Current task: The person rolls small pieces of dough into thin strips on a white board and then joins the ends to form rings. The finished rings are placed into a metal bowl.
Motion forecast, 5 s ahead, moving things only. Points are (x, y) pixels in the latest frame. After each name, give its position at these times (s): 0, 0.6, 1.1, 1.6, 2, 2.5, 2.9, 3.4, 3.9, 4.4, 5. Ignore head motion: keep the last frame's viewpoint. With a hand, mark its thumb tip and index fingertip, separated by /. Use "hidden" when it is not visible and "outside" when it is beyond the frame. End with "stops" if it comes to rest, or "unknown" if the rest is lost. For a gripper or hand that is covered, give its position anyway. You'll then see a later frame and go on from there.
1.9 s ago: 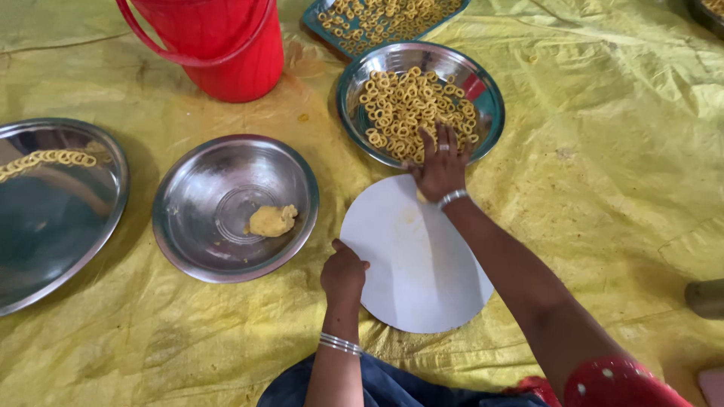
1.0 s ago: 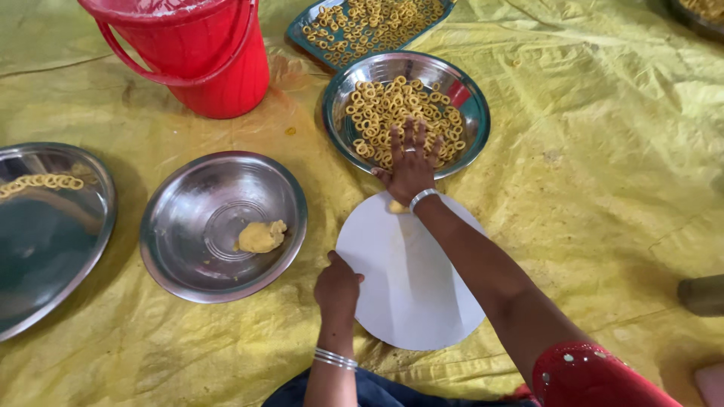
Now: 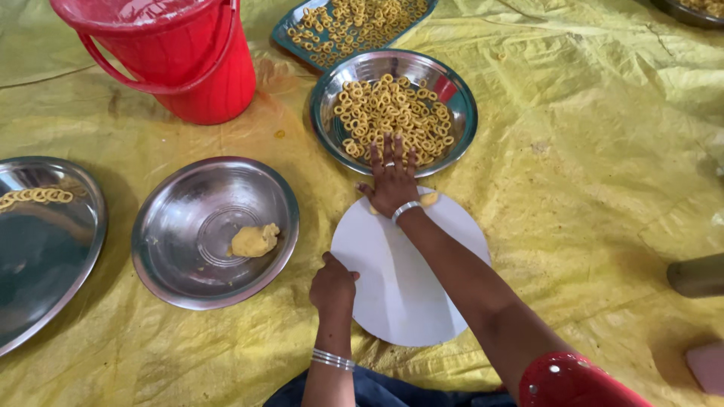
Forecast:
long yellow dough rope: (407, 202) (411, 258) (402, 267) (393, 248) (395, 263) (392, 227) (384, 268) (391, 271) (386, 255) (423, 265) (433, 283)
left hand: (355, 275)/(327, 263) (353, 271)/(329, 262) (349, 269)/(326, 257) (341, 267)/(327, 261) (344, 273)/(329, 256) (341, 270)/(329, 259) (342, 270)/(333, 254) (377, 287)/(370, 279) (376, 240)/(373, 239) (355, 283)/(330, 245) (355, 281)/(323, 241)
right hand: (356, 188)/(375, 144) (424, 257)/(431, 246) (395, 280)/(415, 228) (381, 268)/(403, 212) (381, 293)/(398, 240) (373, 228)/(396, 184) (391, 291)/(395, 249) (400, 274)/(396, 266) (398, 260)/(398, 229) (416, 202)/(400, 188) (382, 325)/(399, 266)

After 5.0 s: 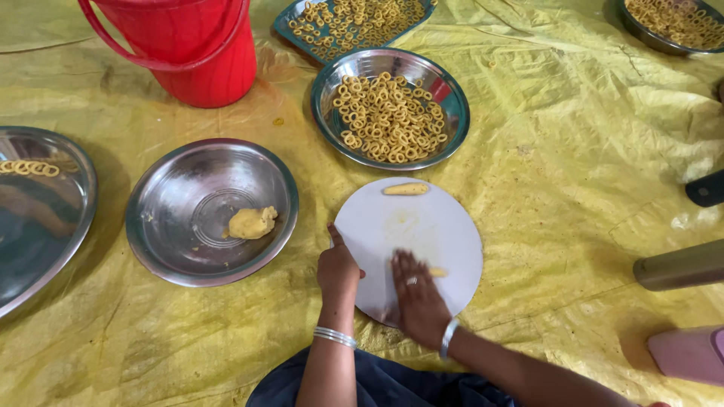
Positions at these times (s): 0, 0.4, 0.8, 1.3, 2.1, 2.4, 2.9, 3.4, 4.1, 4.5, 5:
long yellow dough rope: (428, 271) (421, 244) (420, 257) (426, 273) (422, 252) (411, 262) (405, 289) (399, 256) (405, 285) (414, 237) (493, 291)
left hand: (353, 266)/(323, 224) (351, 265)/(329, 225) (342, 266)/(327, 224) (345, 260)/(331, 222) (346, 266)/(328, 222) (348, 266)/(330, 221) (344, 265)/(328, 222) (345, 268)/(329, 222) (347, 262)/(330, 221) (351, 269)/(332, 223) (352, 300)/(327, 286)
right hand: (379, 307)/(399, 252) (386, 261)/(403, 212) (379, 285)/(391, 236) (379, 310)/(391, 255) (369, 271)/(385, 222) (395, 300)/(405, 245) (378, 324)/(395, 263) (387, 291)/(406, 235) (366, 314)/(392, 259) (416, 229)/(454, 200) (653, 322)/(631, 290)

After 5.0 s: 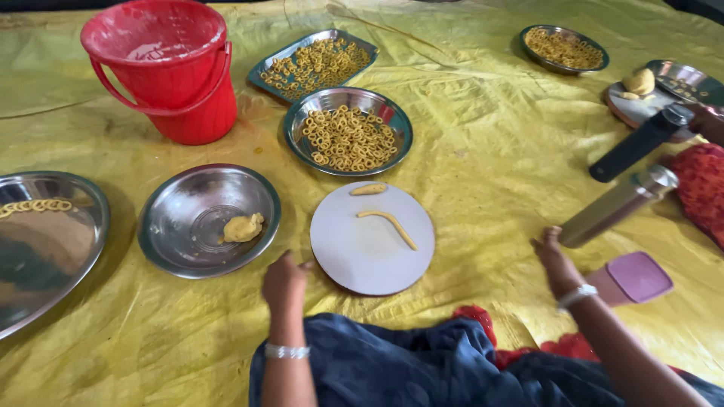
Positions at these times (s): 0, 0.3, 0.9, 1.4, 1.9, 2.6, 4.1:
left hand: (308, 263)/(288, 255) (247, 372)/(243, 359) outside outside outside outside/(242, 404) (313, 260)/(289, 244)
right hand: (551, 254)/(534, 233) outside/(698, 299) outside outside outside (656, 311)/(617, 297) (363, 235)/(373, 199)

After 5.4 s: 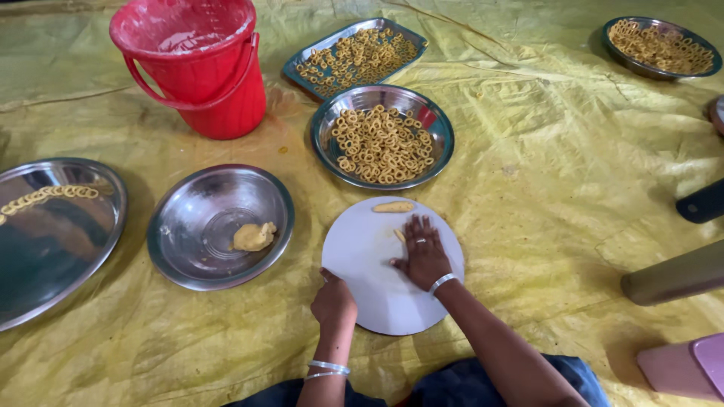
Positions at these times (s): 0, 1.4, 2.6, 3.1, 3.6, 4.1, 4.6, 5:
long yellow dough rope: (407, 243) (414, 286) (393, 267) (383, 270) (375, 266) (379, 272) (359, 266) (360, 259)
small thin dough strip: hidden hidden hidden hidden hidden hidden (412, 269) (408, 254)
left hand: (337, 291)/(315, 268) (396, 278)/(371, 252) (342, 277)/(345, 258) (351, 277)/(330, 243) (351, 270)/(347, 261) (351, 274)/(347, 263) (338, 269)/(335, 269) (354, 268)/(349, 265)
right hand: (383, 269)/(404, 229) (390, 258)/(384, 247) (556, 183)/(575, 178) (383, 264)/(410, 233) (371, 302)/(397, 262) (378, 303)/(408, 261) (408, 296)/(415, 266) (409, 259)/(409, 250)

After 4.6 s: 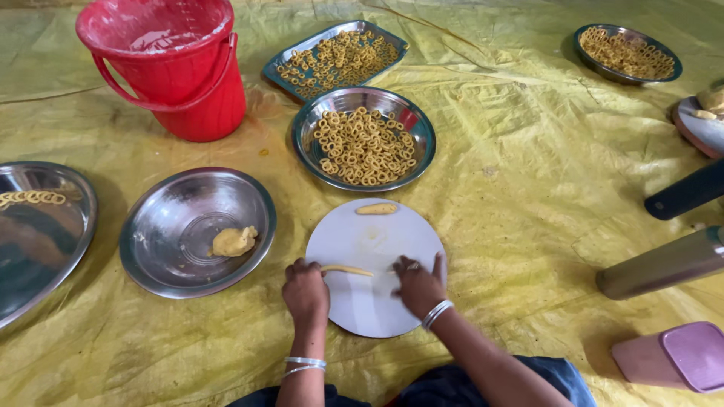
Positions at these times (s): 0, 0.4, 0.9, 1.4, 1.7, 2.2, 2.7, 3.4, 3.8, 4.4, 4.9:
small thin dough strip: (396, 269) (392, 254) (449, 218) hidden hidden hidden hidden (360, 286) (360, 280) (360, 269) (359, 265)
left hand: (321, 271)/(319, 272) (338, 270)/(333, 267) (346, 264)/(334, 244) (329, 254)/(363, 230) (321, 258)/(354, 239) (323, 248)/(367, 234) (326, 265)/(363, 250) (329, 266)/(358, 258) (339, 257)/(370, 241) (328, 257)/(367, 247) (328, 256)/(368, 245)
right hand: (392, 296)/(399, 266) (393, 259)/(393, 250) (451, 210)/(449, 198) (334, 281)/(339, 235) (335, 271)/(366, 219) (349, 256)/(383, 208) (346, 254)/(373, 208) (378, 237)/(397, 200) (341, 266)/(356, 227) (343, 267)/(368, 215) (340, 261)/(370, 211)

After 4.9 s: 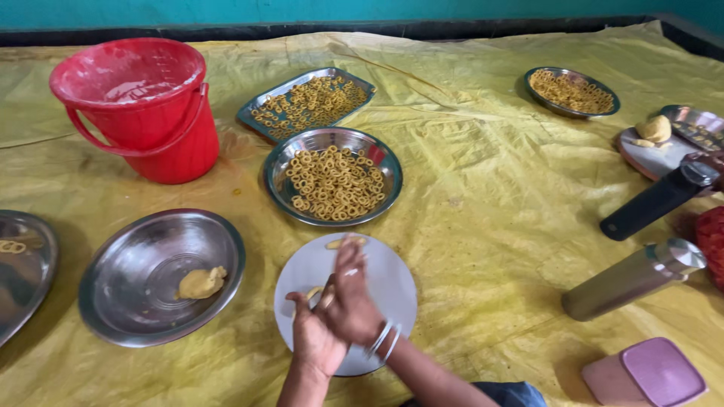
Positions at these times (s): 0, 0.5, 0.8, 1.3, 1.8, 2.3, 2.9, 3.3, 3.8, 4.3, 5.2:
small thin dough strip: (327, 301) (310, 310) (325, 304) (349, 294) (349, 305) (345, 294) (371, 299) (373, 293) (374, 285) (381, 289) (354, 283)
left hand: (296, 293)/(337, 279) (283, 294)/(323, 274) (292, 294)/(336, 272) (292, 293)/(345, 276) (341, 297)/(348, 285) (332, 304)/(331, 287) (311, 295)/(310, 285) (312, 301)/(309, 292) (330, 320)/(335, 292) (327, 316)/(326, 298) (318, 315)/(322, 303)
right hand: (305, 299)/(334, 246) (309, 308)/(319, 267) (320, 284)/(337, 249) (346, 266)/(360, 240) (355, 264)/(353, 256) (358, 285)/(355, 280) (378, 297)/(393, 281) (340, 329)/(359, 278) (339, 328)/(356, 281) (337, 330)/(358, 281) (336, 316)/(356, 272)

